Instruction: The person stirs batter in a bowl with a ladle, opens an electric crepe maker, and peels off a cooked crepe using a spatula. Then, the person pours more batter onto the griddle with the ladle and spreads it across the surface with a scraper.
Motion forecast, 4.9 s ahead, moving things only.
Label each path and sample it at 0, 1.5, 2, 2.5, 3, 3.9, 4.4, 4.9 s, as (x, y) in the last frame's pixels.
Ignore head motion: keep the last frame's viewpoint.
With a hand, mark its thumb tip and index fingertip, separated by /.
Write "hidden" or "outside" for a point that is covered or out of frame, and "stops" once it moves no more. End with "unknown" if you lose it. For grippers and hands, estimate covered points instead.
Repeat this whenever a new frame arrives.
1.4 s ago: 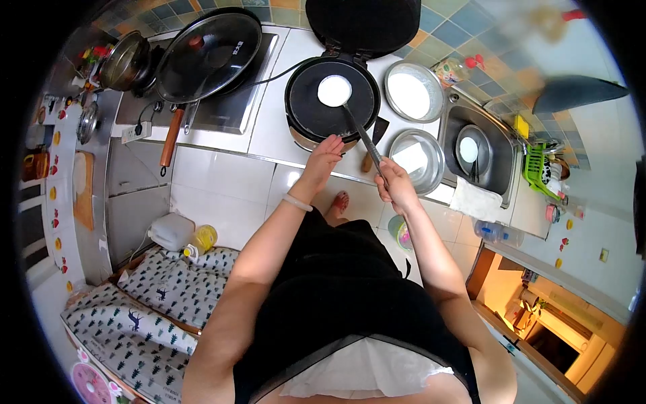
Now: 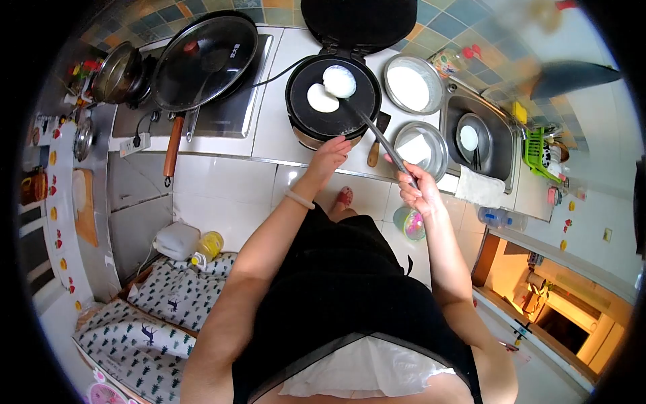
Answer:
long steel ladle: (363, 117) (422, 102) stops
white plastic scraper: (414, 150) (414, 150) (413, 150) (422, 153) (421, 153) (447, 147) (441, 164) (372, 111)
left hand: (342, 157)/(343, 138) (411, 158)/(414, 145) (404, 167)/(404, 151) (396, 166)/(389, 153) (399, 166)/(393, 158) (398, 165)/(392, 153) (399, 163)/(395, 146) (351, 161)/(343, 142)
right hand: (407, 163)/(389, 157) (480, 138)/(482, 137) (417, 152)/(419, 159) (428, 163)/(433, 167) (427, 164)/(432, 166) (454, 158)/(456, 158) (457, 167)/(450, 166) (386, 113)/(390, 110)

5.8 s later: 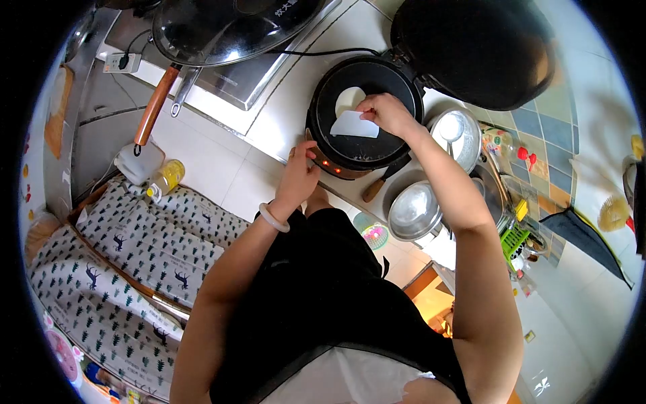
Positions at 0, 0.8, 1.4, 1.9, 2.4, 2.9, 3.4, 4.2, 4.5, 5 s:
white plastic scraper: (354, 125) (350, 117) (356, 91) (385, 94) (353, 94) (376, 88) (397, 107) (383, 90) (397, 104) (397, 127)
left hand: (315, 169)/(314, 145) (317, 163)/(317, 139) (316, 163)/(317, 140) (316, 165)/(318, 142) (315, 167)/(320, 142) (317, 167)/(323, 142) (322, 162)/(330, 139) (330, 172)/(341, 148) (336, 169)/(348, 146) (324, 153)/(348, 135)
right hand: (364, 117)/(357, 111) (361, 109)/(357, 103) (369, 91)/(370, 85) (394, 96)/(396, 95) (368, 96)/(372, 89) (387, 91)/(392, 90) (404, 113)/(407, 115) (390, 96)/(393, 98) (401, 111)/(402, 116) (397, 135)/(398, 140)

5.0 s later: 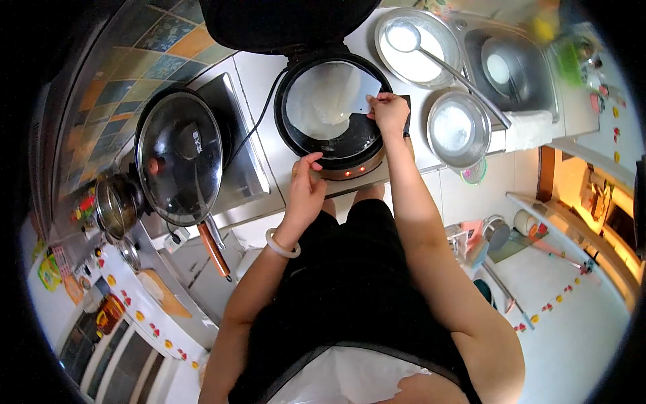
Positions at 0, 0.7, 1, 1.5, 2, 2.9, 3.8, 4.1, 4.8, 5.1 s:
white plastic scraper: (361, 94) (339, 80) (362, 91) (368, 116) (337, 113) (344, 89) (366, 119) (366, 110) (357, 124) (357, 123)
left hand: (320, 183)/(320, 156) (311, 187)/(314, 160) (315, 186)/(320, 161) (319, 190)/(325, 164) (320, 191)/(320, 163) (319, 187)/(322, 160) (313, 197)/(321, 172) (312, 198)/(321, 172) (307, 201)/(315, 175) (306, 201)/(313, 175)
right hand: (368, 98)/(374, 100) (347, 86)/(353, 91) (369, 99)/(372, 104) (377, 124)/(381, 125) (345, 104)/(344, 97) (354, 92)/(361, 98) (372, 126)/(373, 135) (370, 118)/(370, 126) (359, 130)/(356, 137) (359, 132)/(358, 138)

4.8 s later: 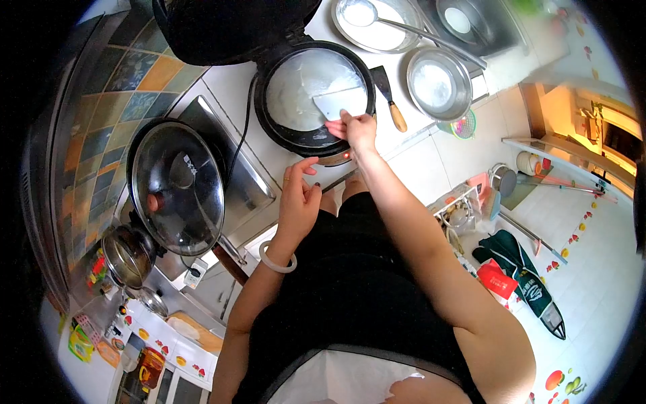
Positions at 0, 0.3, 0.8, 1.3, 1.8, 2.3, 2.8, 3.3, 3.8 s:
white plastic scraper: (340, 104) (340, 104) (323, 96) (344, 118) (340, 89) (345, 95) (349, 99) (332, 125) (337, 129)
left hand: (314, 189)/(315, 161) (313, 190)/(313, 162) (313, 188)/(312, 160) (318, 184)/(318, 157) (316, 185)/(306, 159) (365, 171)/(345, 159) (377, 182)/(357, 177) (374, 184)/(354, 179) (374, 186)/(354, 182)
right hand: (344, 109)/(344, 117) (344, 112)/(346, 118) (330, 100)/(336, 104) (349, 124)/(352, 130) (349, 89)/(357, 88) (329, 84)/(325, 96) (337, 104)/(336, 101) (314, 118)/(313, 124) (321, 127)/(321, 131)

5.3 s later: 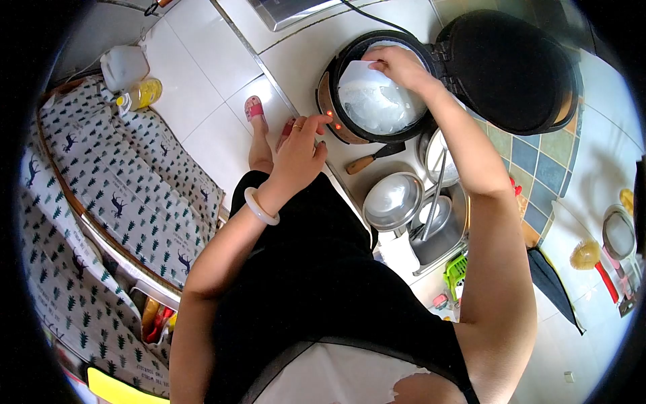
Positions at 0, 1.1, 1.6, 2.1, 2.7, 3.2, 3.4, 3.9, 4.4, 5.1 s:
white plastic scraper: (359, 76) (408, 58) (378, 64) (424, 91) (397, 86) (414, 80) (410, 101) (396, 117) (380, 125) (385, 117)
left hand: (317, 142)/(327, 119) (320, 141)/(331, 118) (325, 146)/(338, 119) (333, 145)/(346, 122) (334, 152)/(349, 130) (339, 157)/(355, 134) (339, 156)/(356, 133) (343, 157)/(362, 136) (342, 155)/(361, 136) (332, 127)/(352, 109)
right hand: (374, 65)/(365, 60) (417, 53)/(417, 52) (390, 62)/(391, 59) (431, 97)/(431, 101) (404, 93)/(406, 96) (421, 86)/(423, 93) (414, 110)/(415, 117) (397, 126)/(395, 130) (385, 132)/(381, 133) (390, 123)/(389, 129)

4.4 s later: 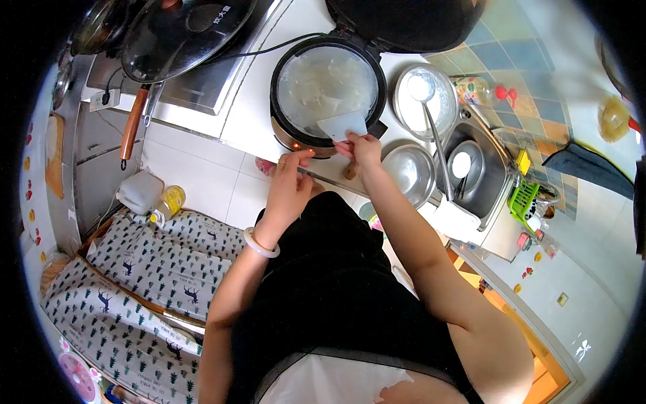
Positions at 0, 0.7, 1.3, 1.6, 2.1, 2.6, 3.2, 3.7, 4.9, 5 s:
white plastic scraper: (342, 126) (339, 118) (340, 122) (315, 106) (351, 110) (375, 113) (435, 99) (423, 94) (424, 107) (405, 100)
left hand: (306, 180)/(310, 155) (288, 162)/(293, 140) (291, 167)/(294, 144) (291, 168)/(296, 145) (301, 170)/(306, 147) (317, 173)/(323, 150) (311, 178)/(318, 157) (313, 181)/(320, 159) (255, 128)/(273, 111) (248, 131)/(267, 114)
right hand: (349, 129)/(348, 132) (346, 120)/(351, 125) (348, 126)/(354, 129) (323, 110)/(330, 114) (359, 116)/(366, 120) (387, 119)/(391, 124) (437, 109)/(440, 115) (419, 105)/(422, 111) (421, 118)/(419, 117) (405, 110)/(403, 114)

